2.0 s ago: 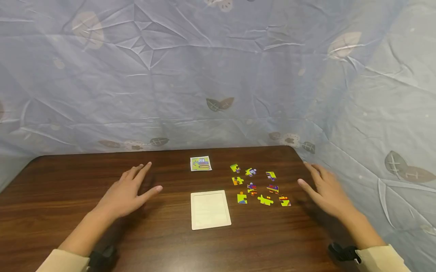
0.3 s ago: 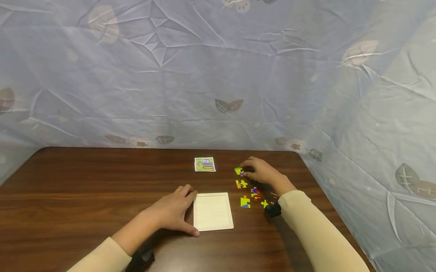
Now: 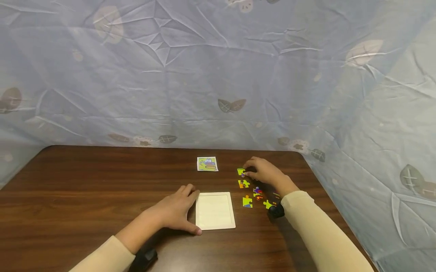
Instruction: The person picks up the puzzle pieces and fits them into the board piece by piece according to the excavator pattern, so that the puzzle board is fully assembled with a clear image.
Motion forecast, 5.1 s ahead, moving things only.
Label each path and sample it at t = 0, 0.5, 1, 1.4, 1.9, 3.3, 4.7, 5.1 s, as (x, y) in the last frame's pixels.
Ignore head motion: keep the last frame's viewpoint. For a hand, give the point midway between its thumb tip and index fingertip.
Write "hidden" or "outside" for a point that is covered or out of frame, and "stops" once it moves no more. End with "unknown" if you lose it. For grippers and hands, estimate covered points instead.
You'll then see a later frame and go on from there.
green corner puzzle piece with excavator arm: (242, 172) (241, 171) (213, 195) (204, 201) stops
green puzzle piece with blue cab window: (257, 176) (257, 176) (257, 176) (257, 176) (257, 176) hidden (257, 176) (237, 183)
right hand: (244, 172) (243, 172) (217, 193) (207, 200) (207, 202) (230, 185) (258, 177) (239, 185)

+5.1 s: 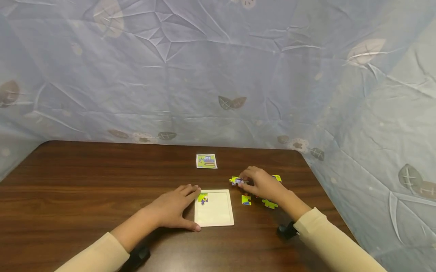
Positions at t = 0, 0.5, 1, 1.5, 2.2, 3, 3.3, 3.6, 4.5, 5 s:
green puzzle piece with blue cab window: (236, 181) (213, 197) stops
right hand: (239, 183) (217, 199) (215, 199) (215, 200) (215, 200) (215, 198) (215, 198) (215, 198) (276, 177) (276, 178)

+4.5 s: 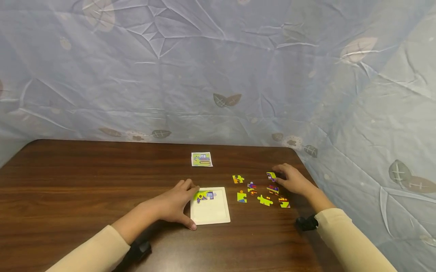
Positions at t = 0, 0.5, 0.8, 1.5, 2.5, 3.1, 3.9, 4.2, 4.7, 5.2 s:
green corner puzzle piece with purple tab: (272, 176) (271, 177) (271, 177) (265, 173) (218, 194) stops
right hand: (271, 174) (271, 175) (271, 176) (265, 174) (220, 194) (220, 196) (223, 191) (238, 178) stops

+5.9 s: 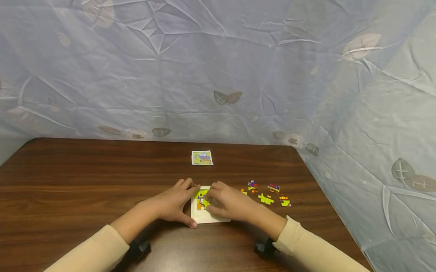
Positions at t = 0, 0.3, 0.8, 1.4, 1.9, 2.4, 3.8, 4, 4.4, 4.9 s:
purple, red and orange puzzle piece: (252, 187) (252, 187) (252, 187) (252, 187) (252, 187) (252, 187) (253, 187) (253, 187) (253, 187) (235, 191)
right hand: (206, 203) (204, 204) (203, 206) (202, 205) (200, 204) (199, 207) (254, 186) (254, 187) (254, 189) (237, 192)

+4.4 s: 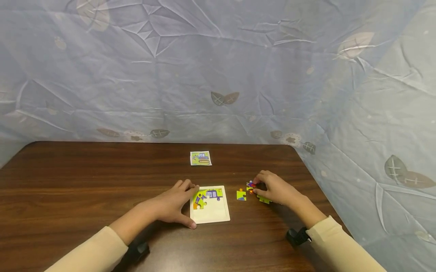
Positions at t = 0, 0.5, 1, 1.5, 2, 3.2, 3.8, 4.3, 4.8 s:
purple, red and orange puzzle piece: (251, 187) (234, 190) (212, 201) stops
right hand: (253, 188) (236, 191) (214, 202) (212, 202) (211, 204) (208, 204) (209, 205) (210, 207) (240, 189)

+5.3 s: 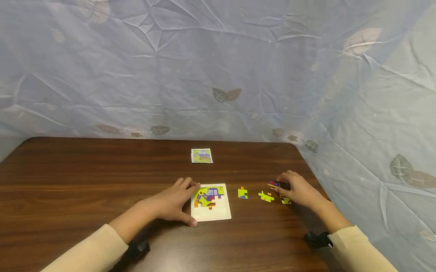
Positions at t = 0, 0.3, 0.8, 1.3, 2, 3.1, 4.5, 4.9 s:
purple puzzle piece with yellow stripe: (275, 185) (275, 186) (272, 184) (235, 194) (221, 201) stops
right hand: (274, 185) (276, 186) (273, 186) (239, 195) (222, 201) (218, 203) (245, 195) (241, 194)

